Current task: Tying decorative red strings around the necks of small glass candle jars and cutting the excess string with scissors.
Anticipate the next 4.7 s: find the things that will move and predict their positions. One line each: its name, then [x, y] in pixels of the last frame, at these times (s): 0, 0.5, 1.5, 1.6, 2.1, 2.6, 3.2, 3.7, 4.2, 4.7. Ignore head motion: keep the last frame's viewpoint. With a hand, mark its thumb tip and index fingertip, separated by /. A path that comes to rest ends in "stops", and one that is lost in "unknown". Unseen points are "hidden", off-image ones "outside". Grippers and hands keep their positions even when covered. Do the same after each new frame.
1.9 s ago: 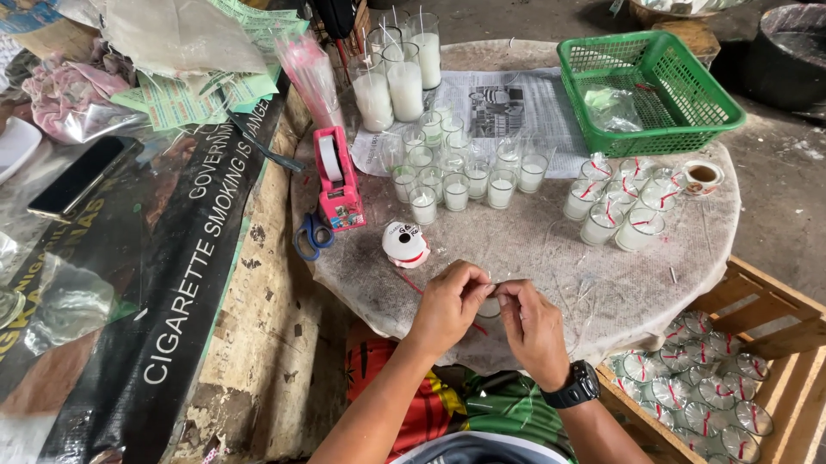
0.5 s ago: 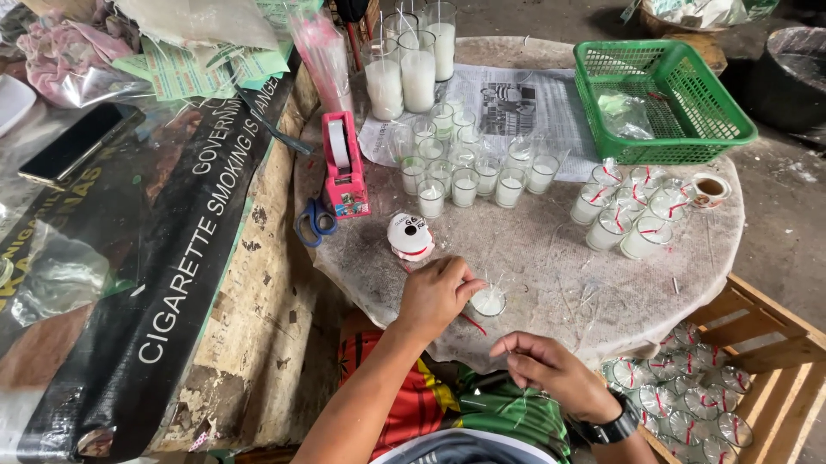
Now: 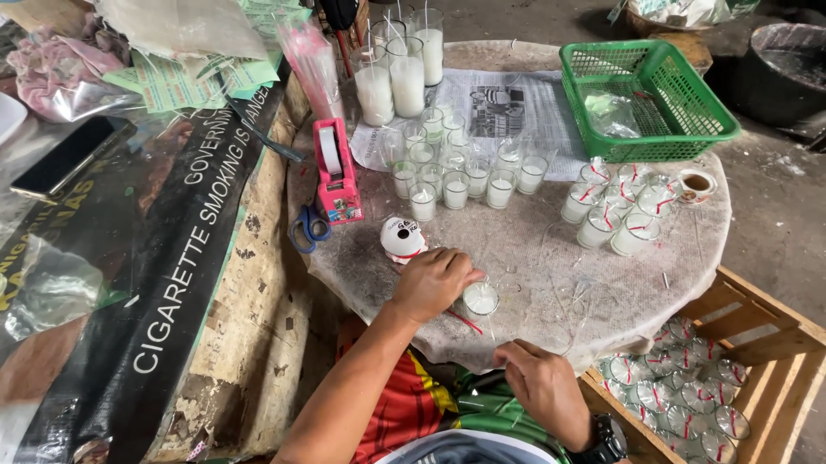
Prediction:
left hand: [487, 278]/[457, 274] [455, 263]/[446, 277] [470, 289]/[468, 291] [483, 303]/[478, 304] [483, 272]/[480, 270] [482, 284]/[479, 290] [482, 281]/[478, 291] [472, 280]/[456, 280] [456, 280]/[435, 284] [364, 252]/[356, 255]
right hand: [512, 364]/[500, 363] [590, 303]/[578, 277] [488, 287]/[487, 289] [491, 285]/[485, 289] [498, 290]/[498, 290] [500, 286]/[501, 286] [499, 303]/[503, 308] [555, 307]/[552, 323] [535, 323]/[535, 338] [488, 324]/[492, 310]

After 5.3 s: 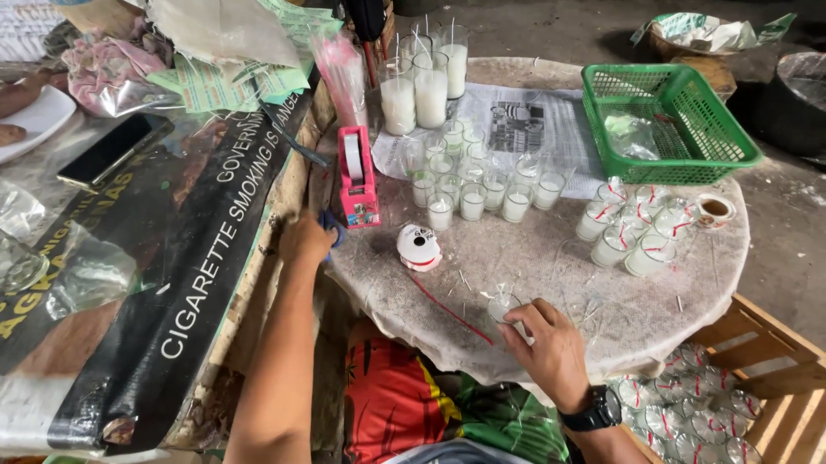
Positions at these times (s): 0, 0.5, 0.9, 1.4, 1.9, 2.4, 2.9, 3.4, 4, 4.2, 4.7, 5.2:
blue-handled scissors: [330, 227] [386, 293] [425, 331] [471, 378] [488, 357] [411, 316] [323, 241] [330, 241] [338, 241] stops
white spool of red ribbon: [418, 247] [418, 247] [418, 247] [418, 247] [418, 247] [418, 247] [418, 247] [418, 247] [418, 247] [415, 242] [414, 265] [414, 265]
left hand: [336, 231]/[311, 223] [398, 329]/[405, 300] [424, 400]/[440, 333] [461, 415]/[470, 409] [477, 376]/[492, 386] [425, 327]/[430, 306] [335, 241]/[323, 250] [355, 231]/[349, 241] [441, 296]/[427, 285] [445, 278]/[444, 260] [488, 282]/[487, 277] [482, 294]/[479, 291]
right hand: [503, 325]/[512, 322] [487, 315]/[481, 298] [494, 309]/[486, 302] [552, 287]/[524, 291] [557, 310]/[525, 316] [540, 317]/[558, 274] [489, 317]/[493, 283] [502, 314]/[522, 272] [477, 350]/[478, 353] [461, 395]/[465, 397] [518, 270]/[517, 270] [527, 302]/[528, 300]

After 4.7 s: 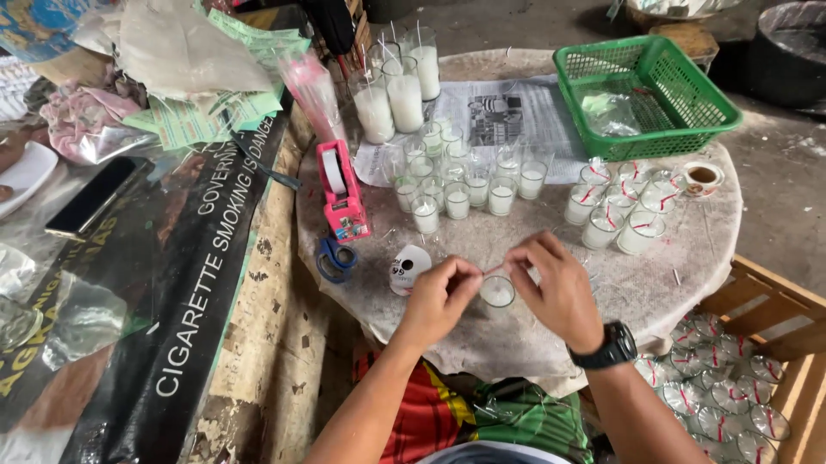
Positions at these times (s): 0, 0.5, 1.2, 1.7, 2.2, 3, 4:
left hand: [483, 280]/[482, 274] [481, 292]/[477, 289] [500, 307]/[499, 302] [490, 286]/[488, 292] [492, 284]/[481, 278] [489, 285]/[487, 292] [480, 300]/[472, 306]
right hand: [512, 264]/[511, 264] [526, 294]/[527, 292] [517, 302]/[489, 253] [509, 295]/[501, 286] [504, 298]/[502, 301] [501, 291]/[501, 302] [507, 294]/[505, 293]

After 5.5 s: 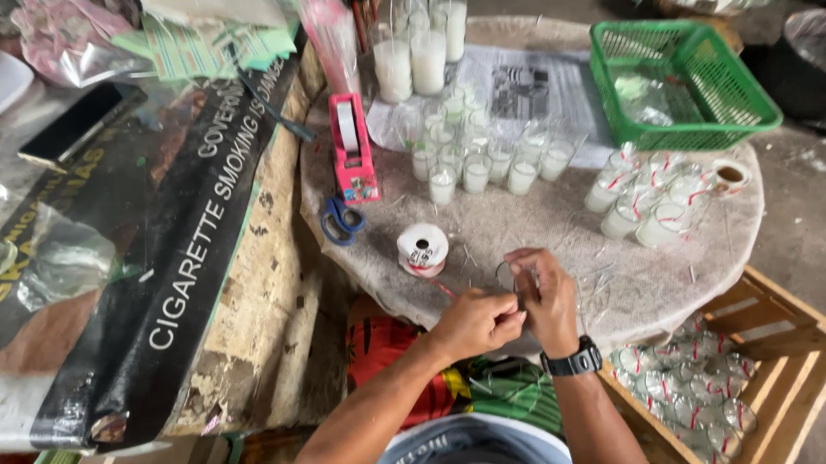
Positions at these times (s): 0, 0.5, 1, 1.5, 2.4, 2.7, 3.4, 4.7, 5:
small glass candle jar in clear wrap: [512, 277] [523, 279] [527, 277] [530, 278] [528, 276] [526, 276] [526, 276] [528, 269] [535, 271]
blue-handled scissors: [341, 220] [341, 220] [351, 225] [364, 288] [477, 373] [517, 374] [537, 340] [475, 282] [468, 288]
left hand: [524, 313]/[498, 321] [425, 257]/[421, 260] [347, 221]/[326, 202] [367, 298]/[362, 285] [480, 388]/[470, 397] [512, 411]/[511, 392] [531, 373]/[529, 360] [442, 317]/[446, 261] [443, 308]/[444, 282]
right hand: [515, 263]/[514, 267] [520, 276]/[530, 259] [514, 294]/[545, 257] [530, 299]/[545, 263] [547, 293]/[552, 287] [558, 298]/[553, 301] [557, 296]/[553, 302] [530, 267]/[521, 266] [526, 266]/[525, 274]

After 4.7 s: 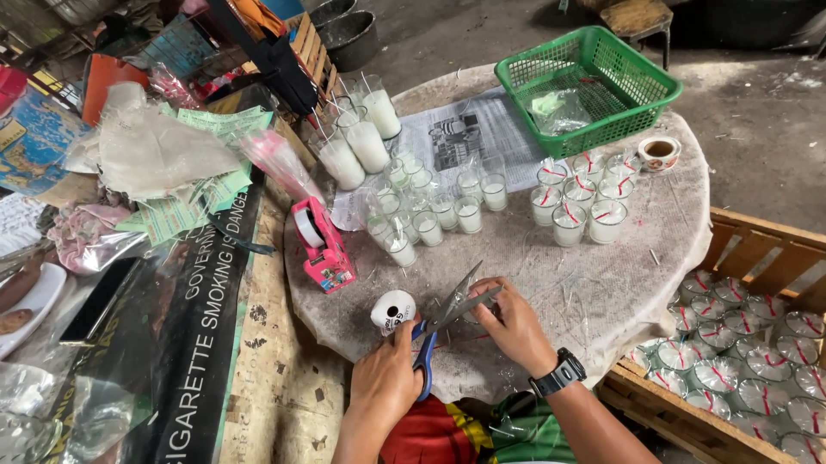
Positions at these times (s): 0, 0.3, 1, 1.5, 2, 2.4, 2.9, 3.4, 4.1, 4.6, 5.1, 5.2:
small glass candle jar in clear wrap: [480, 303] [488, 303] [526, 236] [531, 227] stops
small glass candle jar in clear wrap: [469, 217] [469, 217] [469, 217] [467, 216] [470, 284] [462, 287] stops
blue-handled scissors: [430, 333] [421, 341] [349, 346] [302, 337] [302, 324] [303, 314] [303, 303] stops
left hand: [417, 373]/[406, 320] [412, 366]/[407, 340] [368, 375]/[340, 346] [320, 356]/[298, 345] [298, 298]/[306, 303] [309, 288]/[315, 287] [354, 277]/[361, 272] [342, 284]/[346, 288] [419, 394]/[424, 369] [461, 378]/[460, 342] [342, 336]/[359, 339] [382, 325]/[389, 335]
right hand: [474, 303]/[470, 303] [470, 303]/[475, 310] [513, 241]/[521, 224] [455, 237]/[465, 209] [466, 298]/[467, 286] [458, 297]/[452, 278] [460, 297]/[455, 278] [469, 300]/[468, 276] [466, 369]/[464, 367] [474, 377]/[463, 373] [494, 303]/[499, 260] [471, 310]/[478, 256]

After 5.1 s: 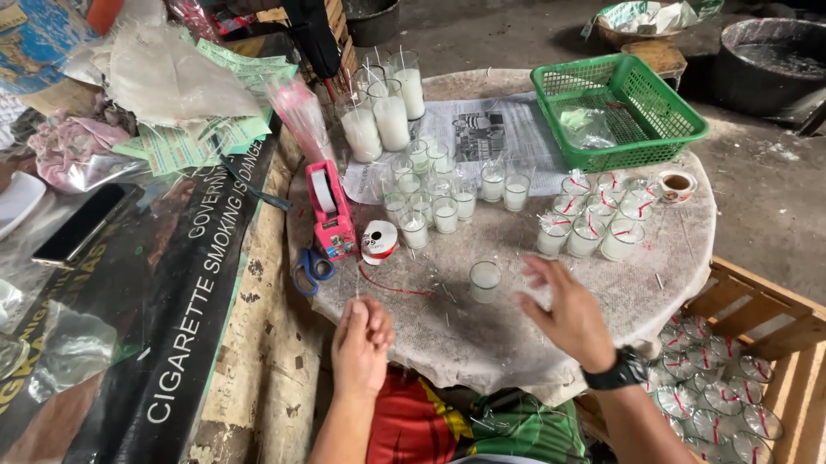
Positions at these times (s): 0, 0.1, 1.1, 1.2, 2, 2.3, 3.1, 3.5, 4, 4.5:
small glass candle jar in clear wrap: [484, 281] [484, 281] [473, 314] [475, 316] [467, 319] [469, 323] [468, 324] [465, 324] [465, 330] [466, 332]
left hand: [360, 305]/[377, 310] [405, 301]/[409, 312] [457, 307]/[456, 283] [462, 317]/[458, 312] [465, 324]/[461, 299] [474, 318]/[463, 323] [468, 313]/[463, 323] [460, 320]/[458, 315] [461, 318]/[462, 320] [463, 321]/[462, 322]
right hand: [516, 298]/[527, 258] [486, 302]/[503, 251] [471, 333]/[473, 292] [475, 335]/[473, 295] [475, 319]/[470, 299] [476, 307]/[466, 308] [480, 327]/[472, 297] [475, 318]/[471, 307] [472, 323]/[467, 314] [470, 327]/[469, 317]

